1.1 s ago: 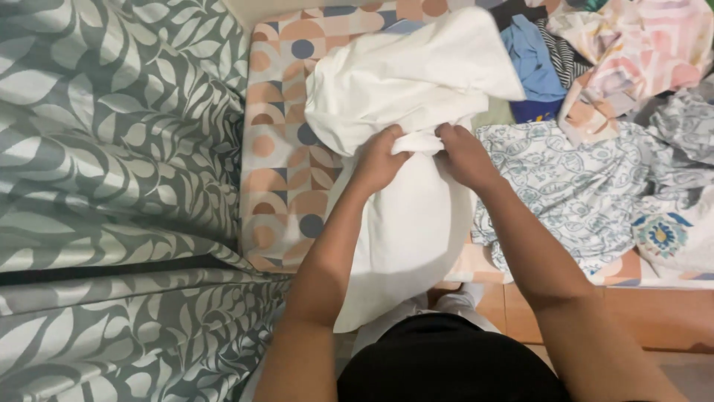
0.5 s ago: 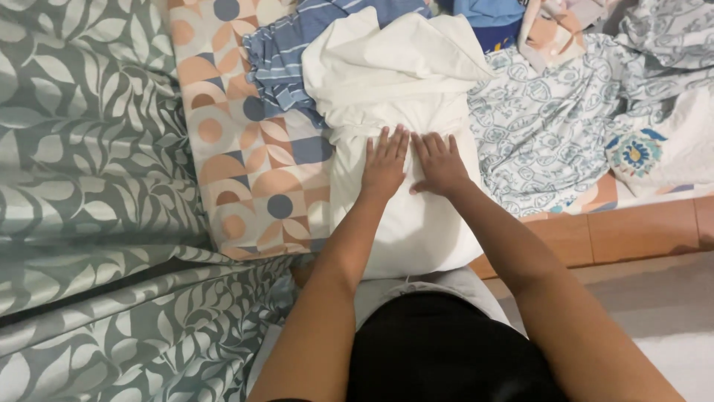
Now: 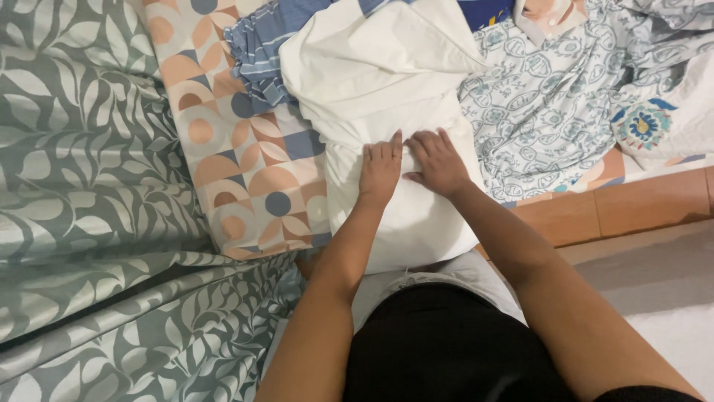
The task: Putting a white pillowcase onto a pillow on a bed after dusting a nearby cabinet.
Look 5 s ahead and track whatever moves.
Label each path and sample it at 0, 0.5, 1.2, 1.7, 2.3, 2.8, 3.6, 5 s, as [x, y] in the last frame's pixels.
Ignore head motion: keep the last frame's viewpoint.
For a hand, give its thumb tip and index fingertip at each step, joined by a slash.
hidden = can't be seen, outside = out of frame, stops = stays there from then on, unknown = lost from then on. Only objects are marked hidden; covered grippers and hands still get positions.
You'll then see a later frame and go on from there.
white pillowcase: [379, 71] [393, 80] [396, 68] [395, 69] [393, 68] [393, 68] [385, 75] outside
white pillow: [407, 201] [415, 200] [414, 195] [414, 189] [410, 184] [415, 194] [417, 185] [445, 125]
left hand: [392, 161]/[396, 130] [403, 168]/[408, 144] [390, 140]/[382, 112] [377, 146]/[380, 141] [359, 153]/[357, 144] [370, 158]/[353, 127] [372, 160]/[370, 153] [440, 62]/[450, 7]
right hand: [406, 177]/[411, 139] [428, 166]/[436, 146] [416, 154]/[411, 140] [415, 132]/[410, 112] [424, 126]/[428, 118] [375, 179]/[370, 128] [381, 206]/[376, 149] [467, 62]/[475, 34]

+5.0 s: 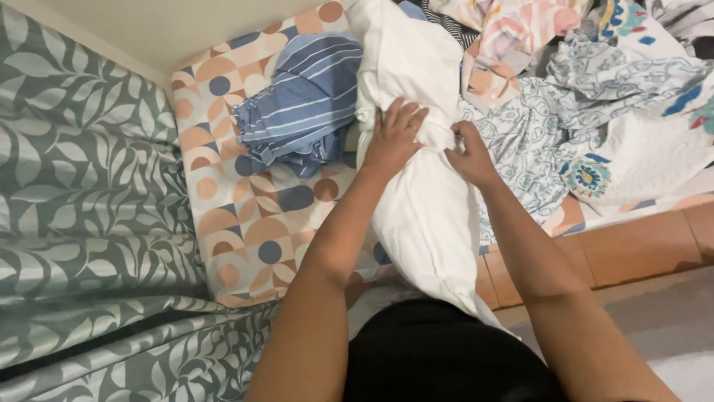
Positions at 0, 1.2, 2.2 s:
white pillowcase: [408, 67] [422, 94] [402, 102]
white pillow: [428, 201] [431, 219] [422, 226]
left hand: [422, 151]/[428, 113] [411, 153]/[389, 137] [406, 184]/[398, 155]
right hand: [446, 151]/[451, 130] [419, 178]/[436, 142] [417, 180]/[410, 157]

